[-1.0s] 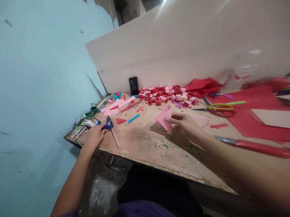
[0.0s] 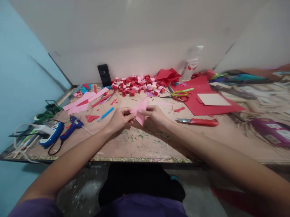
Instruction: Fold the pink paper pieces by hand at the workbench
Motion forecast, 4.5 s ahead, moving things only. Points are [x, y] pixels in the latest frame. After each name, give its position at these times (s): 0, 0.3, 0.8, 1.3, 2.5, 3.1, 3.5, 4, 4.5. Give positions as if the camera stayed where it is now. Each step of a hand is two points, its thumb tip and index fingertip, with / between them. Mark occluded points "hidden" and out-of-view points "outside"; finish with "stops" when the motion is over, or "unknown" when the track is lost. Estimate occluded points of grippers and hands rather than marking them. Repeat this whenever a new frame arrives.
folded pink paper: [140, 112] [140, 112] [139, 117] [140, 117] [129, 105] [137, 118] [134, 116] [133, 113] [134, 107]
left hand: [139, 115]/[136, 117] [138, 115]/[134, 117] [137, 115]/[133, 121] [138, 109]/[133, 116] [127, 102]/[124, 110] [137, 111]/[129, 118] [134, 109]/[127, 116] [133, 106]/[128, 112] [138, 108]/[134, 113]
right hand: [137, 111]/[137, 113] [136, 111]/[137, 113] [137, 109]/[138, 115] [139, 105]/[141, 112] [130, 114]/[133, 122] [137, 107]/[142, 118] [133, 106]/[141, 117] [135, 106]/[140, 116] [132, 115]/[130, 108]

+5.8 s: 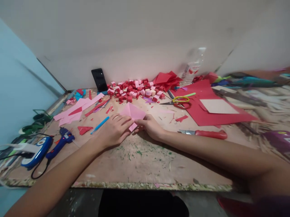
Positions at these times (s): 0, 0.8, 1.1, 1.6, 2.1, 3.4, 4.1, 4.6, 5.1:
folded pink paper: [134, 115] [132, 120] [133, 122] [133, 123] [133, 123] [131, 128] [129, 130] [129, 130] [127, 123]
left hand: [129, 131]/[134, 122] [128, 122]/[122, 117] [129, 123]/[127, 127] [130, 123]/[129, 129] [130, 123]/[127, 130] [129, 124]/[120, 131] [128, 126]/[120, 133] [127, 126]/[119, 133] [125, 120]/[118, 127]
right hand: [132, 122]/[132, 121] [130, 123]/[131, 122] [129, 123]/[131, 124] [130, 123]/[132, 126] [130, 122]/[132, 126] [132, 116]/[140, 125] [133, 116]/[134, 120] [135, 115]/[137, 118] [129, 120]/[135, 129]

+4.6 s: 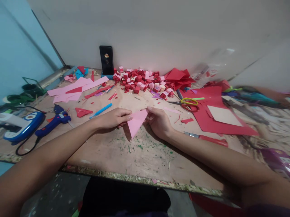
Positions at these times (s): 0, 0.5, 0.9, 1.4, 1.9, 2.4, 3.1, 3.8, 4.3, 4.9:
folded pink paper: [135, 122] [135, 114] [136, 117] [137, 115] [135, 109] [133, 105] [131, 104] [128, 100] [133, 110] [133, 111]
left hand: [134, 118]/[124, 123] [132, 111]/[124, 117] [133, 113]/[124, 120] [133, 112]/[125, 119] [130, 107]/[122, 115] [132, 104]/[122, 110] [128, 100]/[122, 108] [123, 98]/[119, 106] [131, 108]/[124, 114] [133, 111]/[129, 115]
right hand: [146, 107]/[146, 111] [139, 111]/[142, 123] [137, 113]/[141, 124] [136, 113]/[142, 124] [133, 115]/[139, 126] [133, 116]/[137, 125] [132, 117]/[133, 125] [137, 114]/[138, 120] [135, 114]/[135, 112] [136, 114]/[133, 109]

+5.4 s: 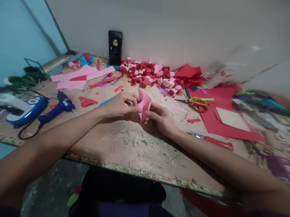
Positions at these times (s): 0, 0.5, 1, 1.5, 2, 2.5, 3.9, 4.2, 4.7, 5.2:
folded pink paper: [144, 105] [145, 104] [149, 102] [151, 100] [154, 101] [157, 98] [147, 113] [147, 114] [146, 116] [146, 116]
left hand: [142, 110]/[134, 112] [140, 104]/[137, 106] [144, 102]/[142, 100] [140, 99]/[141, 84] [148, 124]/[151, 110] [156, 108]/[153, 110] [147, 107]/[144, 114] [148, 108]/[145, 113] [148, 106]/[143, 113] [150, 107]/[142, 112]
right hand: [144, 112]/[141, 109] [147, 109]/[147, 112] [153, 105]/[151, 105] [154, 106]/[153, 109] [155, 105]/[156, 109] [169, 95]/[153, 107] [147, 109]/[143, 111] [147, 110]/[143, 112] [144, 113]/[142, 114] [145, 113]/[143, 115]

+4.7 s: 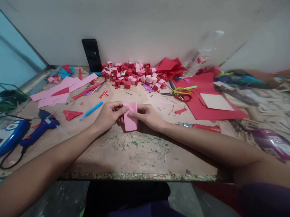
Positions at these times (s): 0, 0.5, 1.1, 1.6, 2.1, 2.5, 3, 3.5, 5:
folded pink paper: [130, 116] [130, 117] [142, 102] [142, 104] [142, 106] [139, 101] [137, 99] [136, 98] [137, 94]
left hand: [130, 107]/[127, 114] [132, 107]/[126, 114] [140, 92]/[138, 99] [141, 93]/[138, 100] [142, 96]/[140, 102] [137, 92]/[135, 99] [133, 90]/[130, 98] [130, 89]/[129, 96] [148, 90]/[136, 98]
right hand: [127, 114]/[127, 116] [127, 114]/[128, 116] [142, 94]/[140, 100] [143, 93]/[145, 102] [145, 96]/[149, 100] [141, 95]/[143, 104] [139, 97]/[139, 104] [136, 97]/[140, 107] [138, 98]/[138, 96]

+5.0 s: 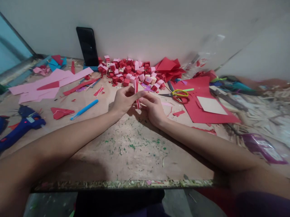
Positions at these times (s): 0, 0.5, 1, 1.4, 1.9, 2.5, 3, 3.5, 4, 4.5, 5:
folded pink paper: [137, 93] [138, 92] [139, 91] [140, 91] [139, 88] [142, 93] [139, 99] [139, 99] [139, 100] [138, 101] [137, 105]
left hand: [149, 89]/[135, 97] [140, 87]/[136, 92] [132, 89]/[127, 82] [142, 101]/[144, 94] [140, 93]/[138, 91] [142, 95]/[138, 86] [141, 91]/[136, 97] [139, 92]/[135, 98] [140, 88]/[134, 97] [138, 90]/[133, 98] [138, 93]/[133, 101]
right hand: [137, 98]/[137, 95] [139, 96]/[139, 97] [142, 96]/[143, 95] [144, 90]/[144, 97] [141, 92]/[140, 90] [141, 93]/[141, 90] [137, 99]/[138, 92] [139, 95]/[140, 96] [139, 95]/[140, 96] [141, 92]/[143, 102] [142, 91]/[148, 103]

